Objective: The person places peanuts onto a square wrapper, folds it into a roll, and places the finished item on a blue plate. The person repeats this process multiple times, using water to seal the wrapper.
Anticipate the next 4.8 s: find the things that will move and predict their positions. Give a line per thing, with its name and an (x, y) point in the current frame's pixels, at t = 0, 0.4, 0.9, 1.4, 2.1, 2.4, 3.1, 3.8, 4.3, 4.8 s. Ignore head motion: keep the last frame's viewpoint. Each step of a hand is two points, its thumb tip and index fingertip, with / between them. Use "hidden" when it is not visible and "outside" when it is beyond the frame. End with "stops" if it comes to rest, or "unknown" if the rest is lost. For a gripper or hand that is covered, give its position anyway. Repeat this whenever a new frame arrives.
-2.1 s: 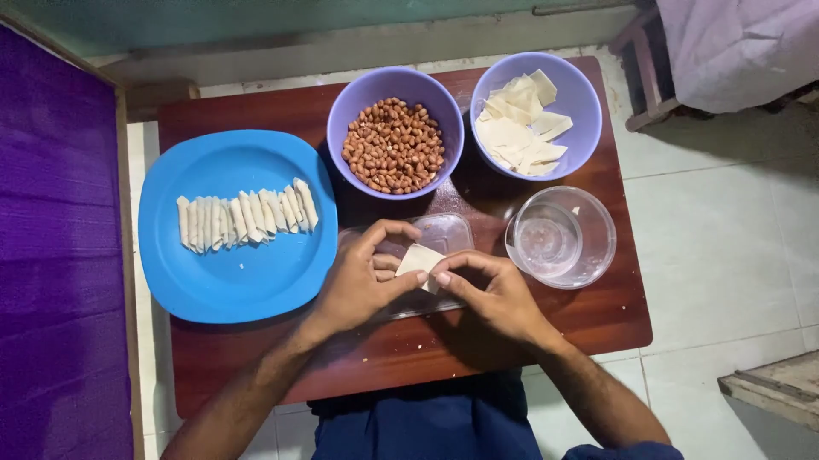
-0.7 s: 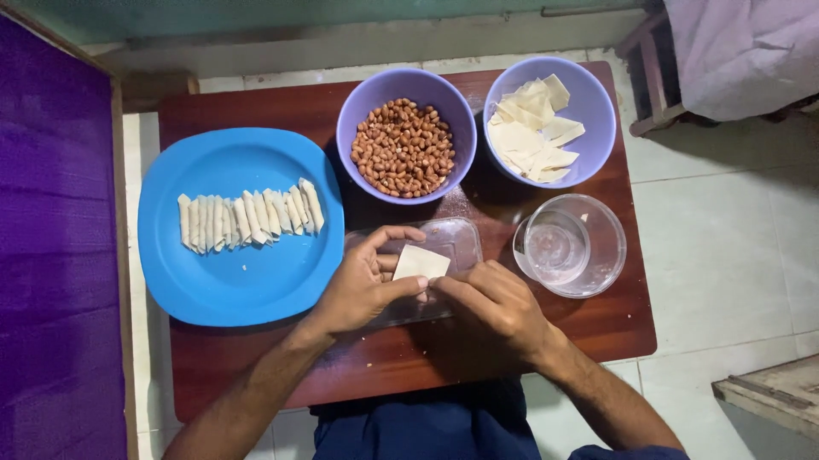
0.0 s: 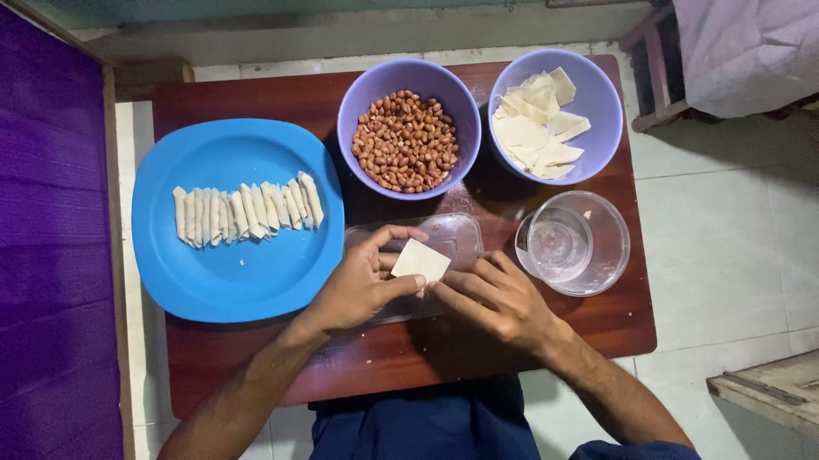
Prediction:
left hand: (427, 284)/(427, 235) (421, 283)/(427, 240) (416, 300)/(413, 298) (419, 297)/(414, 297) (418, 295)/(414, 295) (417, 294)/(412, 299) (417, 290)/(414, 288) (418, 284)/(415, 282) (419, 282)/(410, 283) (407, 282)/(417, 274)
right hand: (447, 296)/(438, 289) (432, 300)/(432, 290) (424, 302)/(426, 291) (436, 303)/(427, 291) (429, 299)/(425, 295) (430, 295)/(427, 294) (427, 291)/(426, 285) (434, 291)/(431, 282) (432, 287)/(429, 283) (427, 291)/(423, 277)

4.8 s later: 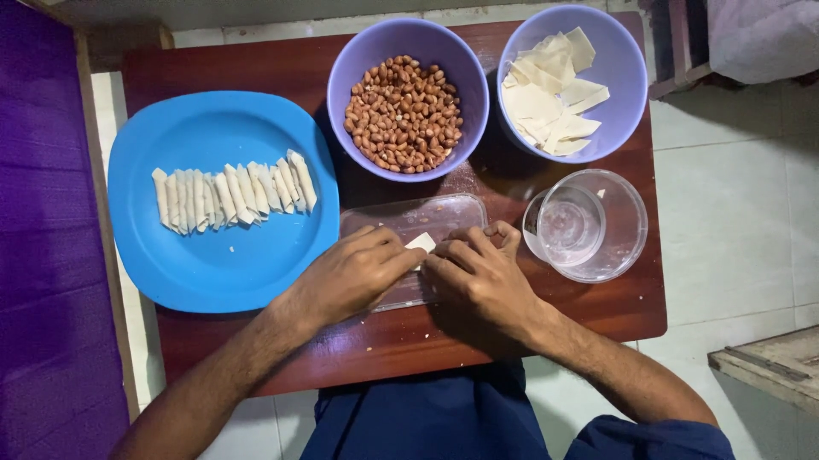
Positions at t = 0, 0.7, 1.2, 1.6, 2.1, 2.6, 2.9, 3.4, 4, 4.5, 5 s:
left hand: (407, 268)/(418, 259) (420, 265)/(438, 257) (412, 263)/(447, 255) (423, 270)/(460, 260) (416, 266)/(408, 265) (421, 268)/(406, 265) (413, 266)/(407, 262) (422, 263)/(412, 262) (417, 253)/(411, 255) stops
right hand: (429, 278)/(425, 263) (432, 266)/(440, 263) (432, 264)/(440, 267) (431, 271)/(441, 271) (431, 267)/(427, 261) (430, 265)/(426, 260) (433, 262)/(428, 257) (435, 263)/(432, 254) (431, 265)/(427, 255) (430, 255)/(425, 251) (428, 259)/(425, 250)

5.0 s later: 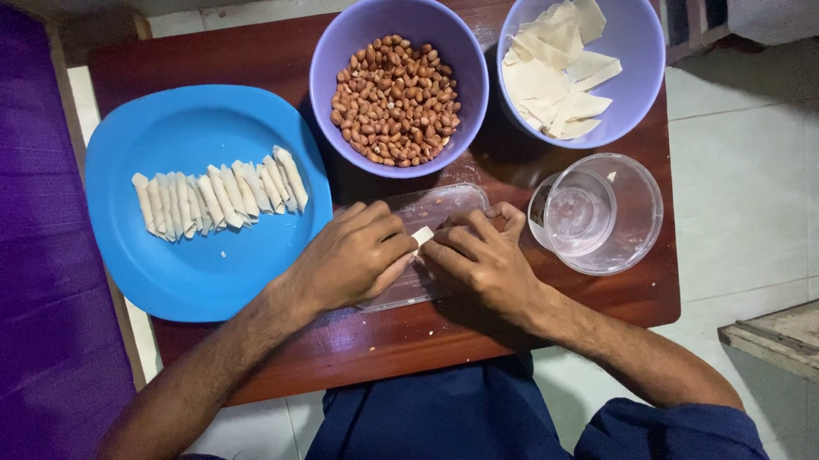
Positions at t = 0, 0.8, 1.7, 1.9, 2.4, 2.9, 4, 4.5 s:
square pastry wrapper: (422, 238) (422, 236) (426, 233) (426, 233) (425, 231) (424, 234) (420, 263) (420, 289)
left hand: (414, 257)/(405, 250) (418, 250)/(402, 253) (420, 249)/(408, 244) (414, 249)/(409, 238) (423, 239)/(402, 243) (418, 239)/(404, 241) (430, 287)/(435, 286) (428, 301)/(432, 283)
right hand: (427, 259)/(424, 250) (432, 251)/(425, 247) (438, 258)/(432, 245) (438, 252)/(429, 249) (434, 243)/(427, 236) (436, 250)/(427, 237) (431, 276)/(447, 263) (438, 306)/(445, 291)

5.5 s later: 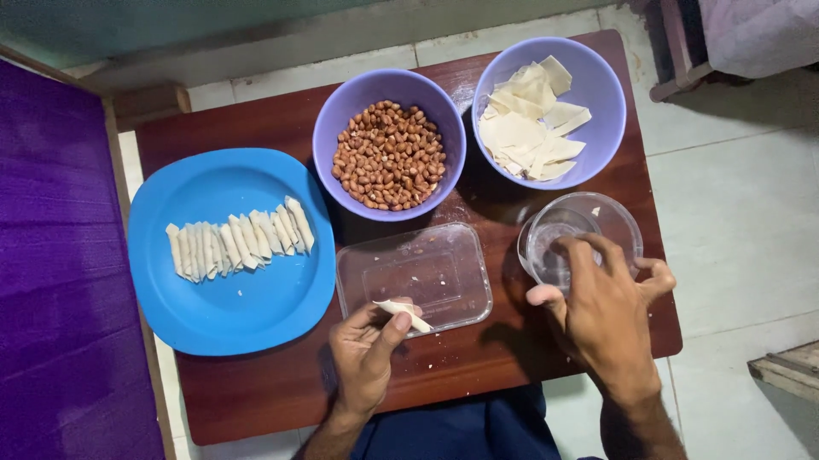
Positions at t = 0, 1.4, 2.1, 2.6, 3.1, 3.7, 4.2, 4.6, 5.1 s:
square pastry wrapper: (403, 314) (405, 311) (409, 316) (409, 313) (410, 309) (406, 312) (400, 311) (406, 317) (424, 327)
left hand: (406, 315)/(411, 305) (412, 316)/(418, 311) (413, 320)/(415, 307) (416, 319)/(419, 306) (417, 318)/(418, 303) (420, 325)/(413, 311) (418, 325)/(409, 313) (425, 328)/(419, 314) (427, 334)/(424, 321)
right hand: (531, 295)/(557, 250) (433, 356)/(459, 344) (455, 323)/(456, 304) (429, 324)/(435, 309) (427, 319)/(426, 303) (432, 323)/(421, 314) (410, 330)/(415, 311) (419, 327)/(428, 318) (425, 333)/(439, 313)

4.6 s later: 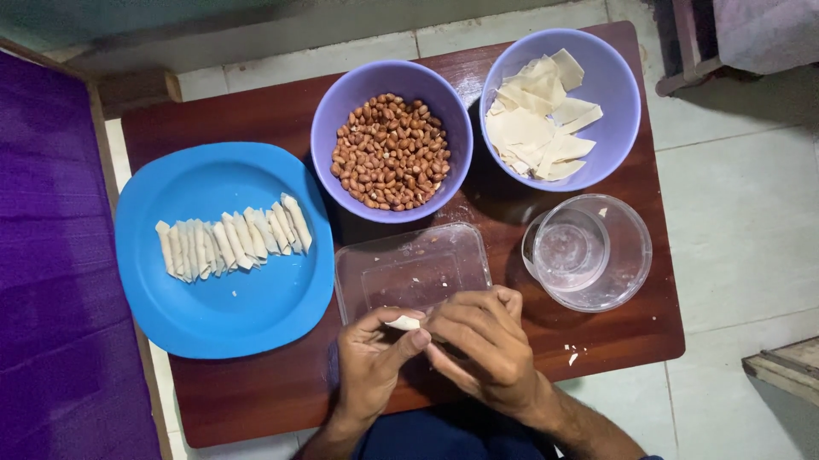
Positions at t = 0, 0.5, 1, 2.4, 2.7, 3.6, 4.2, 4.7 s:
square pastry wrapper: (407, 323) (427, 335) (423, 336) (152, 287) (176, 270) (192, 258) stops
left hand: (426, 333)/(420, 318) (429, 342)/(426, 328) (425, 345)/(422, 327) (166, 304)/(135, 303) (191, 288)/(170, 283) (212, 276)/(193, 273) (194, 269)/(193, 270) (180, 260)/(179, 257)
right hand: (422, 337)/(430, 327) (428, 342)/(442, 322) (425, 348)/(435, 329) (178, 281)/(161, 277) (192, 261)/(180, 260) (191, 247)/(182, 250) (200, 240)/(197, 242) (187, 224)/(190, 231)

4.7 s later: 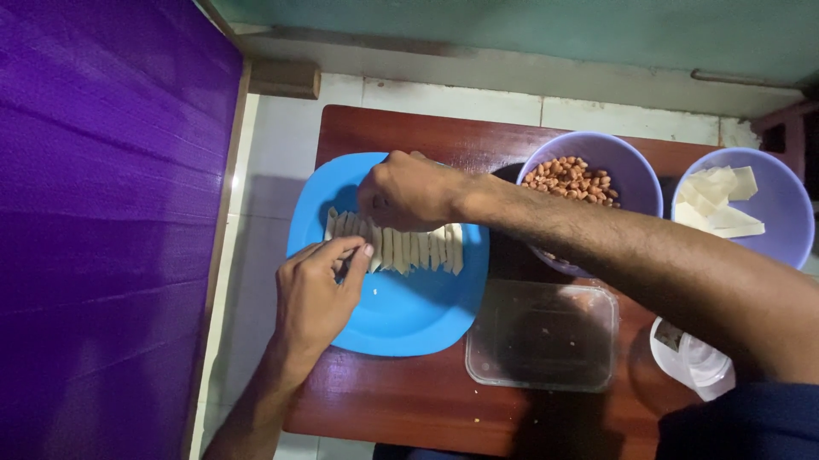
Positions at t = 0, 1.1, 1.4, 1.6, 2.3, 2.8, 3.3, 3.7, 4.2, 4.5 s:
left hand: (365, 249)/(361, 246) (396, 232)/(391, 243) (568, 253)/(523, 277) (639, 265)/(645, 239) (548, 216)/(575, 180) (558, 203)/(594, 169) (577, 212)/(621, 172) (576, 219)/(611, 185) (553, 229)/(590, 206) (558, 245)/(578, 196)
right hand: (372, 218)/(367, 224) (577, 167)/(580, 177) outside outside (554, 222)/(567, 176) (577, 199)/(576, 170) (622, 210)/(616, 206) (625, 213)/(607, 210) (651, 200)/(646, 196) (619, 232)/(617, 220)

